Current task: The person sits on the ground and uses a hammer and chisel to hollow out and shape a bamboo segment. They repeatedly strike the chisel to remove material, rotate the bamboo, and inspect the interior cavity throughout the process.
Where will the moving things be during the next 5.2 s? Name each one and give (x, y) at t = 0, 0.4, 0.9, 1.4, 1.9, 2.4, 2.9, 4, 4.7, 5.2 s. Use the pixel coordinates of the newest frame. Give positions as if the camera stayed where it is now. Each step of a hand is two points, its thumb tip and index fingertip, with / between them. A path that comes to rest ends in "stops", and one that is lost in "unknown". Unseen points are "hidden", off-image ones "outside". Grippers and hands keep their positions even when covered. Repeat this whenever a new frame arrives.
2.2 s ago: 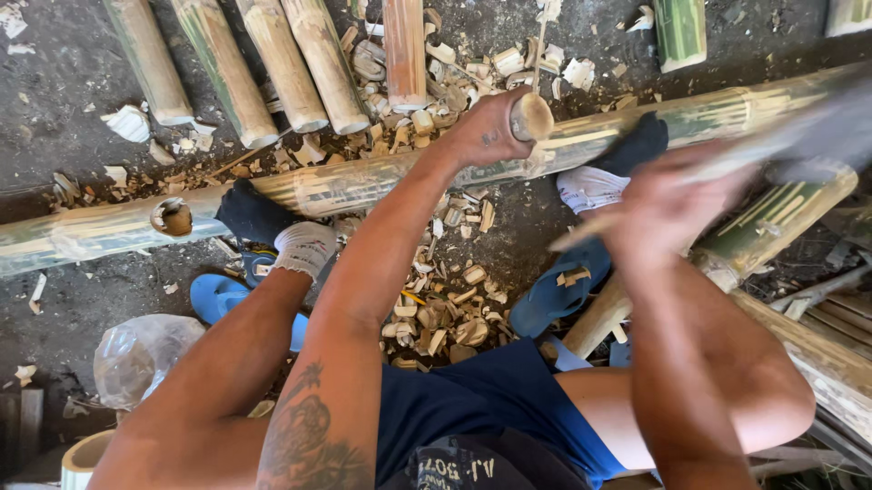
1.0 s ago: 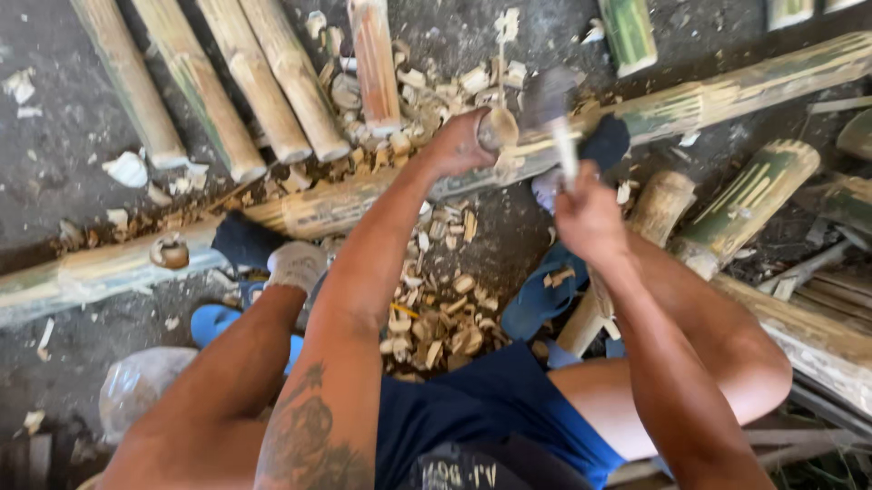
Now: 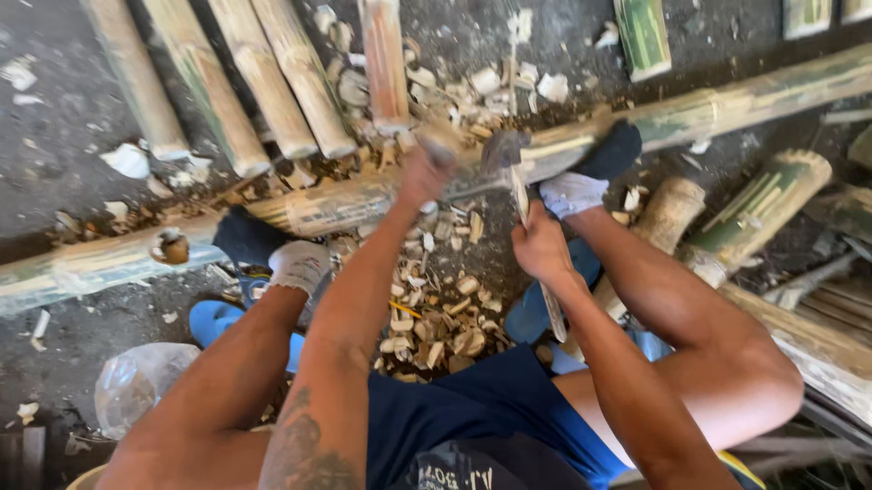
claw hammer with wooden handle: (522, 200) (542, 206) (577, 174) (540, 147) (547, 143) (523, 191) (568, 196) (613, 204) (689, 172) (717, 181)
chisel with wooden handle: (435, 150) (419, 103) (442, 120) (458, 135) (469, 143) (438, 137) (477, 127) (513, 169) (500, 167) (506, 175)
left hand: (444, 151)/(425, 126) (450, 104)/(424, 78) (466, 123)/(435, 92) (483, 153)/(468, 110) (484, 164)/(476, 125) (463, 158)/(446, 121) (495, 151)/(474, 91) (508, 202)/(528, 140) (504, 200)/(511, 133) (502, 205)/(515, 145)
right hand: (521, 225)/(527, 215) (537, 236)/(538, 228) (568, 211)/(567, 201) (554, 187)/(552, 166) (551, 186)/(551, 170) (523, 222)/(530, 208) (560, 228)/(561, 217) (582, 225)/(586, 206) (644, 197)/(650, 187) (613, 224)/(627, 210)

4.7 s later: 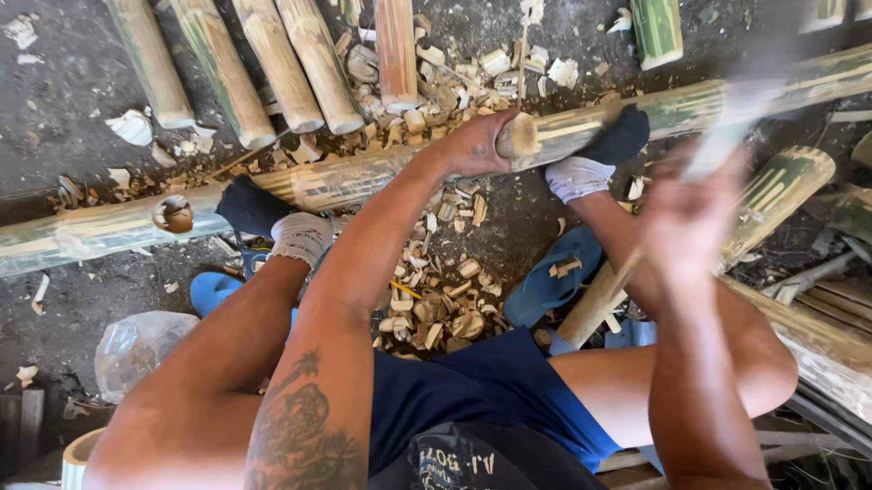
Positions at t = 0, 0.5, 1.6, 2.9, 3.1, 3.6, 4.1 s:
claw hammer with wooden handle: (711, 152) (739, 163) (527, 177) (511, 14) (513, 0) (474, 38) (508, 40)
chisel with wooden handle: (511, 140) (516, 150) (344, 54) (420, 83) (420, 80) (419, 82) (427, 89)
left hand: (513, 176)/(524, 105) (510, 181)/(527, 118) (372, 51)/(350, 31) (439, 90)/(433, 65) (438, 90)/(435, 70) (436, 89)/(433, 71) (444, 102)/(442, 86)
right hand: (662, 177)/(668, 167) (626, 205)/(642, 190) (522, 205)/(524, 193) (523, 59)/(513, 29) (524, 35)/(510, 2) (505, 69)/(507, 53) (538, 80)/(539, 62)

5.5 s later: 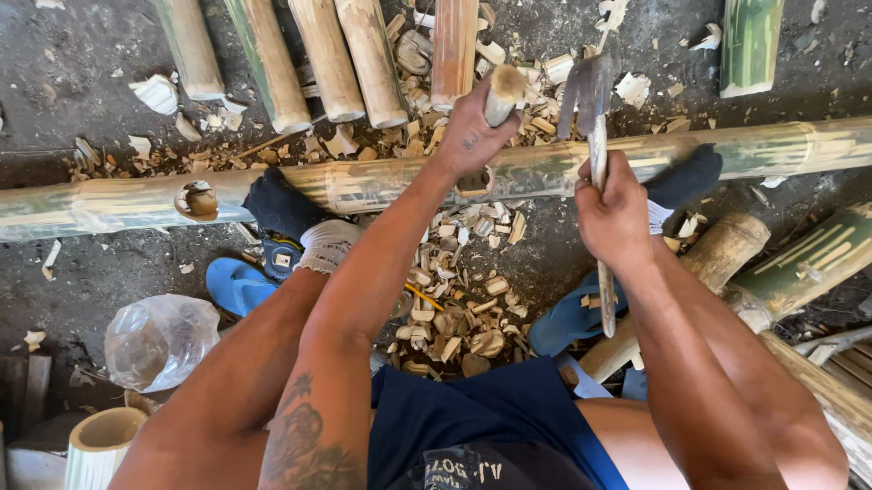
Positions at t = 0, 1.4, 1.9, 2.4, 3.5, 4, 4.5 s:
claw hammer with wooden handle: (598, 152) (582, 111) (578, 153) (595, 147) (514, 192) (561, 193) (534, 176)
chisel with wooden handle: (499, 103) (488, 104) (510, 102) (473, 118) (467, 165) (458, 138) (432, 149)
left hand: (520, 116)/(516, 87) (505, 126)/(498, 86) (535, 134)/(524, 88) (506, 135)/(484, 93) (498, 163)/(491, 138) (496, 144)/(474, 114) (487, 161)/(461, 128)
right hand: (587, 179)/(588, 171) (563, 147)/(583, 109) (572, 186)/(574, 177) (575, 190)/(581, 174) (526, 224)/(534, 200) (560, 226)/(565, 208) (538, 206)/(546, 177)

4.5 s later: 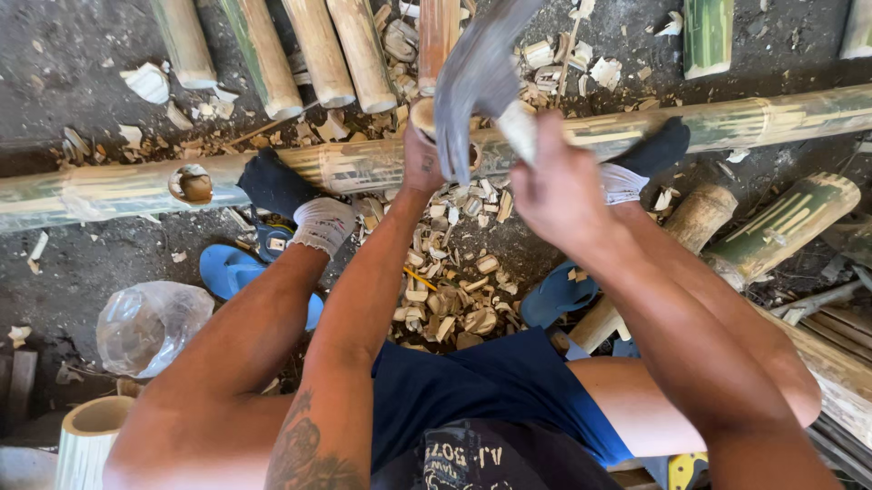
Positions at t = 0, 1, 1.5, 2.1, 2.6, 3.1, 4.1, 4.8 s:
claw hammer with wooden handle: (520, 133) (565, 112) (534, 147) (572, 119) (550, 12) outside (571, 58) (505, 88)
chisel with wooden handle: (425, 124) (445, 138) (465, 97) (459, 53) (458, 53) (467, 68) (446, 67) (470, 101)
left hand: (476, 134)/(452, 104) (478, 147)/(463, 121) (479, 109)/(455, 77) (483, 50)/(460, 28) (485, 53)/(457, 31) (492, 77)/(464, 48) (466, 66)/(443, 37) (493, 91)/(472, 74)
right hand: (525, 162)/(531, 134) (534, 148)/(534, 126) (538, 179)/(541, 169) (570, 150)/(568, 145) (558, 62)/(561, 39) (538, 66)/(541, 29) (581, 99)/(579, 87) (541, 104)/(542, 86)

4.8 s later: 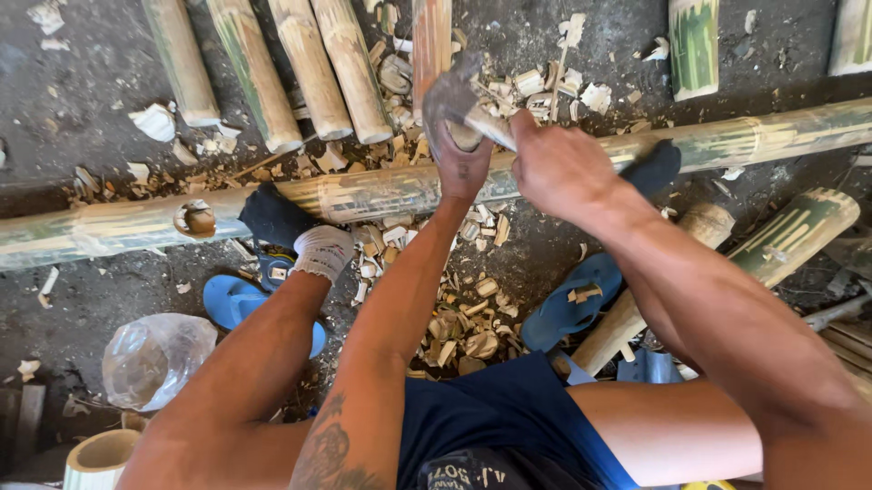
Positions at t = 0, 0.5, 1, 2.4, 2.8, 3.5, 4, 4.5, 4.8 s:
claw hammer with wooden handle: (493, 131) (492, 180) (547, 159) (520, 176) (536, 186) (556, 168) (563, 148) (530, 166) (530, 173)
chisel with wooden handle: (463, 136) (458, 186) (428, 138) (475, 170) (434, 145) (476, 148) (465, 136) (475, 159) (483, 167)
left hand: (486, 126)/(463, 110) (471, 167)/(445, 147) (460, 132)/(443, 116) (501, 168)/(483, 133) (462, 142)/(425, 116) (508, 152)/(498, 119) (494, 140)/(483, 112) (502, 157)/(495, 136) (502, 157)/(492, 137)
right hand: (530, 146)/(530, 128) (518, 189)/(517, 165) (554, 192)/(559, 179) (549, 191)/(552, 173) (549, 219)/(556, 198) (562, 206)/(571, 188) (582, 189)/(590, 173) (552, 204)/(560, 184) (551, 197)/(561, 179)

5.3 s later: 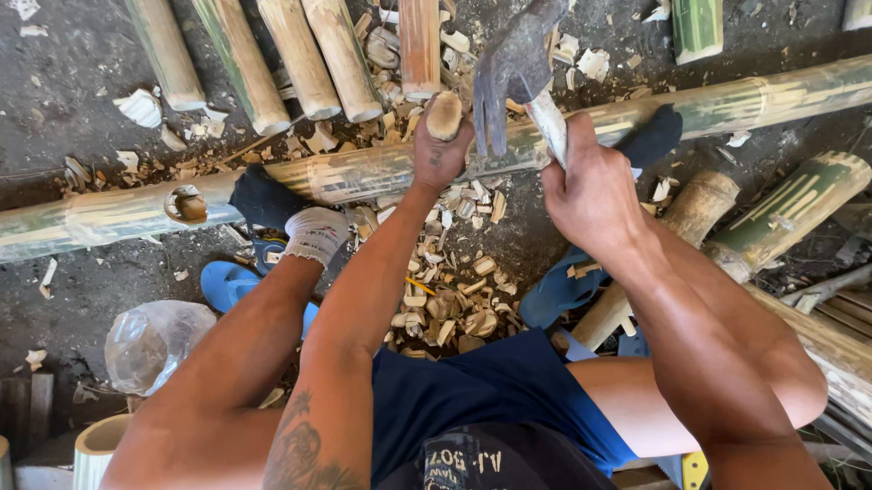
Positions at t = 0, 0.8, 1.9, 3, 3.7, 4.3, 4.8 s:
claw hammer with wooden handle: (549, 125) (512, 143) (526, 164) (515, 155) (446, 153) (501, 148) (517, 169)
chisel with wooden handle: (443, 122) (461, 144) (445, 135) (399, 139) (422, 161) (459, 169) (451, 125)
left hand: (470, 122)/(461, 102) (491, 149)/(477, 126) (472, 132)/(461, 120) (427, 127)/(412, 120) (449, 148)/(445, 141) (481, 165)/(462, 140) (485, 147)/(469, 114)
right hand: (564, 163)/(572, 141) (541, 181)/(548, 160) (535, 198)/(543, 176) (522, 181)/(523, 171) (484, 160)/(478, 137) (530, 184)/(532, 160) (526, 202)/(531, 182)

